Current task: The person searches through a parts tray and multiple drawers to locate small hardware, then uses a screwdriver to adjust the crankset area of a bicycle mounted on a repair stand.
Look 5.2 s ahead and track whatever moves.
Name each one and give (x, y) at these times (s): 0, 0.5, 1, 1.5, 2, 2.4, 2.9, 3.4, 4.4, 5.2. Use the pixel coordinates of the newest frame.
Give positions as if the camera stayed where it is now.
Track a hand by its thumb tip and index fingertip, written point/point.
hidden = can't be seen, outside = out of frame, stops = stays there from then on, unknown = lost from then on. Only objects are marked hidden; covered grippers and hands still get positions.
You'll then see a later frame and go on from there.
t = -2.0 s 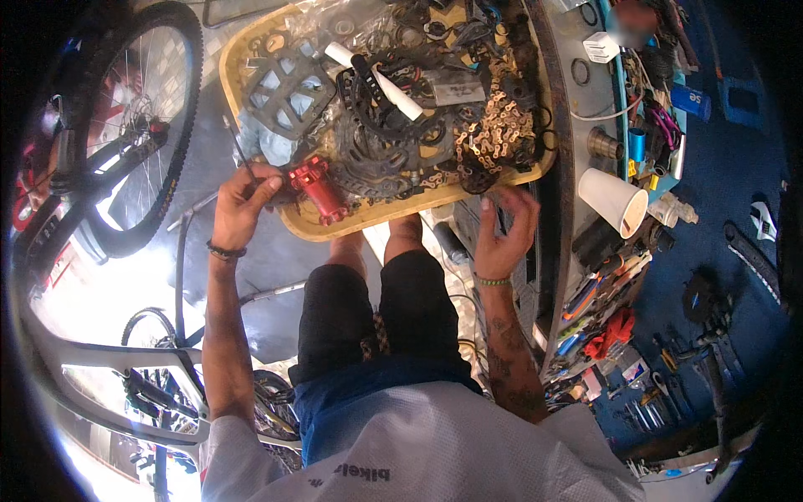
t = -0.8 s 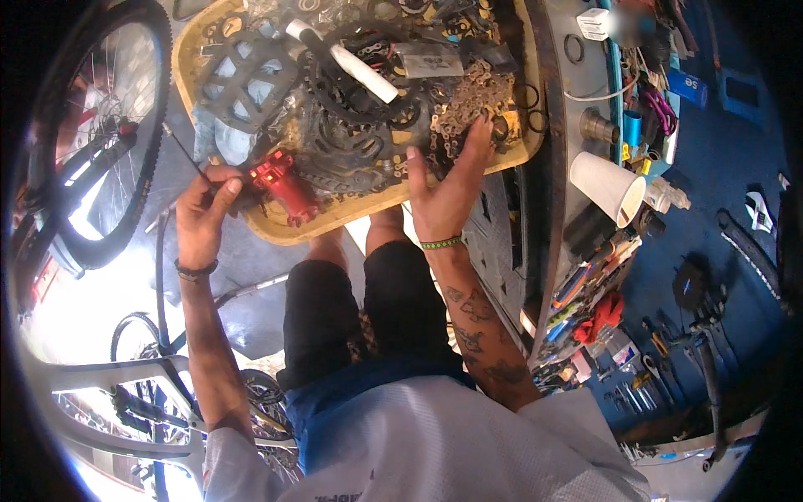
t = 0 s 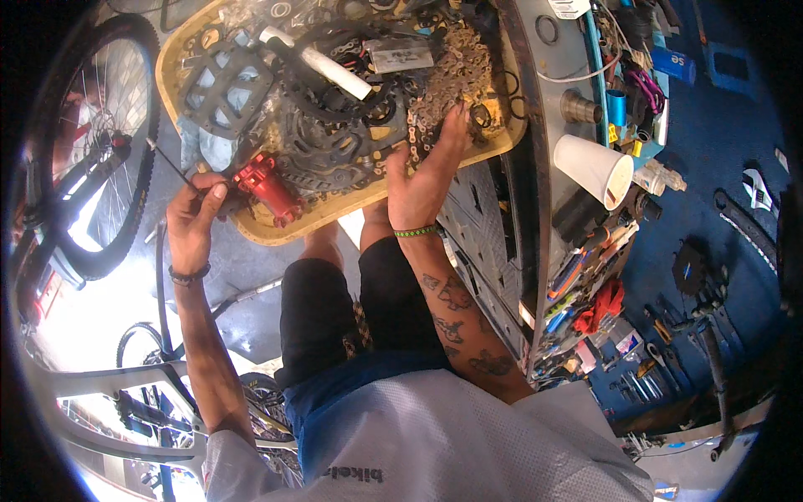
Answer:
black-handled screwdriver: (193, 186) (199, 192) (202, 192) (207, 192) (209, 188) (204, 187) (209, 189) (210, 187) (220, 194) (214, 196)
yellow parts tray: (341, 103) (340, 103) (337, 104) (338, 92) stops
gold bicycle chain: (452, 78) (458, 72) (460, 70) (457, 102) stops
white tube: (326, 68) (326, 68) (326, 68) (334, 61) (325, 55) (325, 55) (317, 48) (337, 42) (337, 42) (326, 60)
black chainring: (324, 85) (324, 85) (324, 85) (333, 81) (400, 45) (404, 33) hidden hidden hidden hidden
bagged brake rotors: (324, 146) (324, 146) (324, 146) (324, 146) (324, 146) (322, 140) (320, 147) (338, 132) (321, 141) (298, 155)
left hand: (219, 187)/(224, 183) (226, 194)/(230, 188) (227, 193)/(232, 186) (233, 193)/(237, 186) (236, 191)/(239, 186) (235, 192)/(239, 188) (236, 192)/(239, 185) (238, 191)/(240, 186) (245, 195)/(249, 188) (243, 196)/(246, 194)
right hand: (402, 146)/(457, 109) (454, 123)/(476, 107) (439, 111)/(497, 84) (355, 128)/(369, 91) (410, 100)/(424, 78) (302, 152)/(284, 125) (335, 147)/(310, 136) (330, 210)/(311, 163) (349, 194)/(360, 156) (306, 89)/(300, 53)

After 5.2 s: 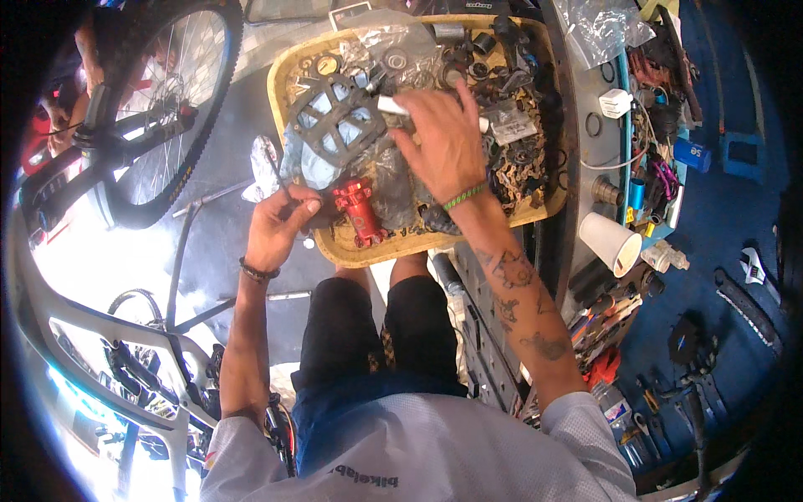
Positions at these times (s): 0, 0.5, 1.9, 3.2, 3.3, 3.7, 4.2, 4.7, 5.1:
black-handled screwdriver: (286, 195) (290, 197) (297, 204) (360, 138) (383, 138) (459, 114) (302, 154) (338, 201) (381, 259)
yellow parts tray: (418, 136) (420, 133) (411, 126) (453, 105) (466, 105) (500, 93) (521, 108) (489, 76) (489, 76)
white tube: (427, 113) (438, 154) (505, 118) (505, 118) (505, 118) (505, 118) hidden hidden hidden
black platform pedal: (336, 119) (336, 119) (416, 69) (490, 41) (490, 41) hidden hidden hidden hidden
light blue cloth: (311, 161) (311, 161) (374, 95) (440, 44) (440, 44) (440, 44) hidden hidden hidden
black workbench drawer: hidden hidden hidden hidden hidden hidden hidden (503, 251) (491, 235)
left hand: (314, 204)/(316, 203) (316, 205)/(318, 204) (320, 209)/(322, 205) (382, 138)/(382, 137) (408, 140)/(405, 137) (478, 125)/(471, 119) (315, 147)/(320, 138) (364, 208)/(366, 203) (404, 268)/(403, 262)
right hand: (399, 130)/(404, 99) (402, 178)/(399, 161) (424, 96)/(430, 61) (482, 173)/(497, 167) (509, 208)/(499, 216) (501, 184)/(475, 170) (514, 182)/(505, 166) (491, 298)/(513, 295) (492, 286)/(499, 276)

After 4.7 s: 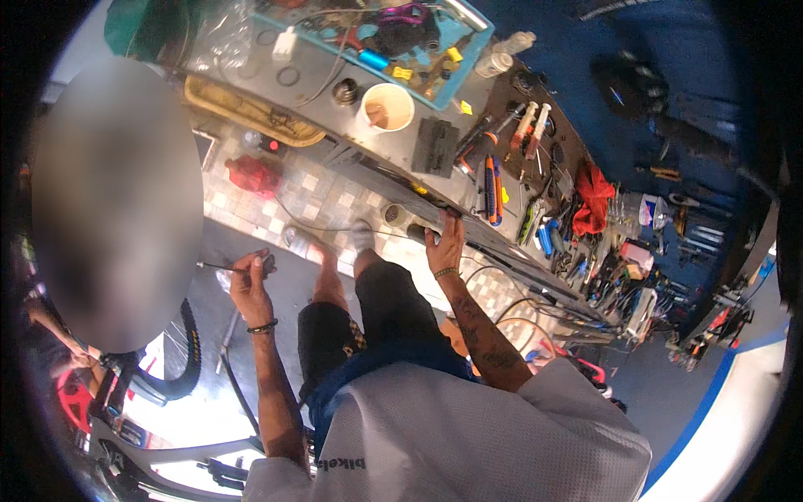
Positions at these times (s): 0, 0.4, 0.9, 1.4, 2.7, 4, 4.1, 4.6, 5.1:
black-handled screwdriver: (241, 270) (290, 279) (344, 342) (364, 335) (379, 325) hidden hidden hidden hidden
black workbench drawer: (401, 191) (394, 187) (370, 211) (383, 228) stops
left hand: (257, 260)/(259, 255) (311, 271)/(311, 268) (363, 332)/(360, 329) (371, 326)/(369, 326) (399, 320)/(393, 318) stops
right hand: (430, 231)/(444, 212) (430, 221)/(430, 208) (389, 283)/(383, 273) (397, 268)/(394, 258) (376, 236)/(382, 209) (368, 258)/(365, 231) (369, 262)/(364, 233) (378, 267)/(378, 254) (385, 267)/(382, 237)

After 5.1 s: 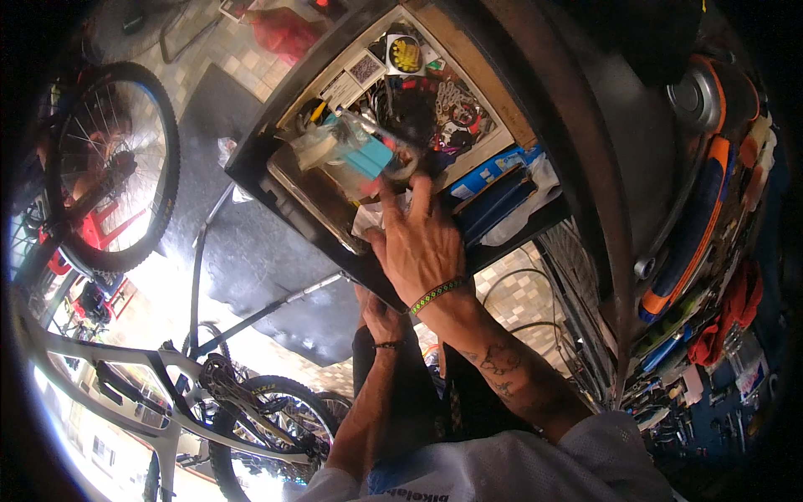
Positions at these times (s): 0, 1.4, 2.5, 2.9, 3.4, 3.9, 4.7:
black-handled screwdriver: hidden (372, 296) (381, 301) (379, 303) (376, 300) (354, 319) (535, 371)
small zip bag of hardware: hidden hidden (411, 232) (417, 245) (412, 242) (425, 273) (618, 438)
left hand: (396, 293)/(389, 281) (387, 286)/(387, 285) (388, 290)/(391, 287) (386, 292)/(388, 288) (384, 288)/(386, 286) (363, 308)/(364, 303) (552, 381)/(552, 366)
right hand: (379, 228)/(396, 173) (426, 264)/(417, 250) (427, 254)/(419, 243) (410, 257)/(417, 236) (435, 249)/(423, 224) (449, 283)/(428, 238) (606, 453)/(630, 417)

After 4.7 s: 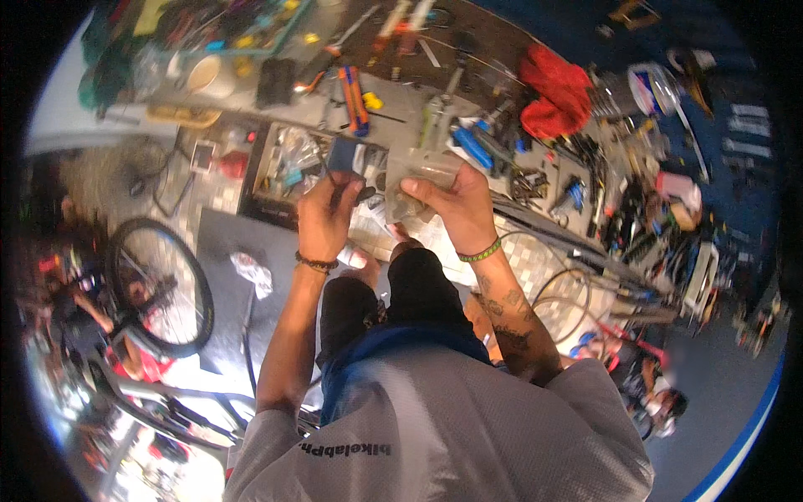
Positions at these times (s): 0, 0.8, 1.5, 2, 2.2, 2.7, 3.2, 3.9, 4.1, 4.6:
black-handled screwdriver: (334, 183) (369, 113) (176, 217) (159, 276) (168, 285) (196, 306) (206, 294) (257, 280) (269, 273) (276, 270)
small zip bag of hardware: (419, 183) (482, 222) (302, 109) (223, 183) (231, 188) (276, 211) (281, 185) hidden hidden hidden
dark blue pouch: (343, 156) (343, 156) (343, 156) (343, 156) (343, 156) (343, 156) (343, 156) (343, 156) (352, 183) (355, 189)
left hand: (354, 187)/(352, 183) (386, 130)/(384, 126) (253, 212)/(246, 178) (199, 254)/(197, 229) (213, 264)/(202, 237) (253, 297)/(235, 262) (238, 281)/(232, 252) (258, 272)/(270, 263) (271, 264)/(284, 258) (279, 261)/(291, 255)
right hand: (402, 188)/(407, 168) (498, 222)/(497, 212) (337, 219)/(308, 114) (318, 246)/(274, 194) (325, 259)/(276, 199) (315, 279)/(276, 228) (315, 248)/(302, 206) (347, 200)/(324, 184) (374, 200)/(355, 190) (349, 196)/(353, 178)

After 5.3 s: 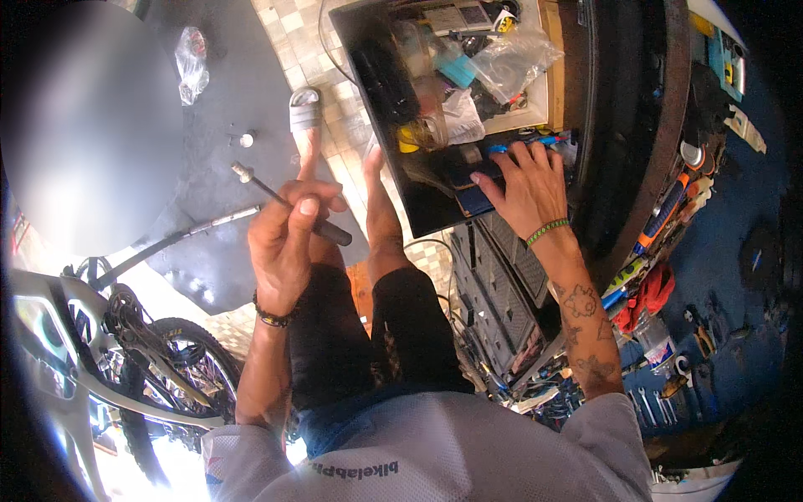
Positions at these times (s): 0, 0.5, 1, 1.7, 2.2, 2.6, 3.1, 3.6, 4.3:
black-handled screwdriver: (289, 205) (268, 201) (296, 221) (307, 237) (313, 224) (318, 218) (256, 186) (271, 138) (403, 316)
black workbench drawer: (462, 100) (462, 100) (462, 100) (462, 100) (462, 100) (462, 100) (462, 100) (513, 85) (570, 205)
left hand: (310, 196)/(330, 191) (281, 189)/(304, 181) (309, 208)/(327, 200) (318, 228)/(335, 220) (328, 213)/(341, 210) (334, 211)/(346, 209) (273, 175)/(293, 177) (295, 134)/(303, 144) (416, 325)/(399, 309)
right hand: (481, 177)/(500, 157) (479, 187)/(502, 154) (477, 182)/(495, 151) (407, 175)/(425, 148) (396, 185)/(420, 139) (399, 171)/(422, 147) (340, 171)/(387, 134) (485, 118)/(473, 96) (368, 346)/(366, 344)

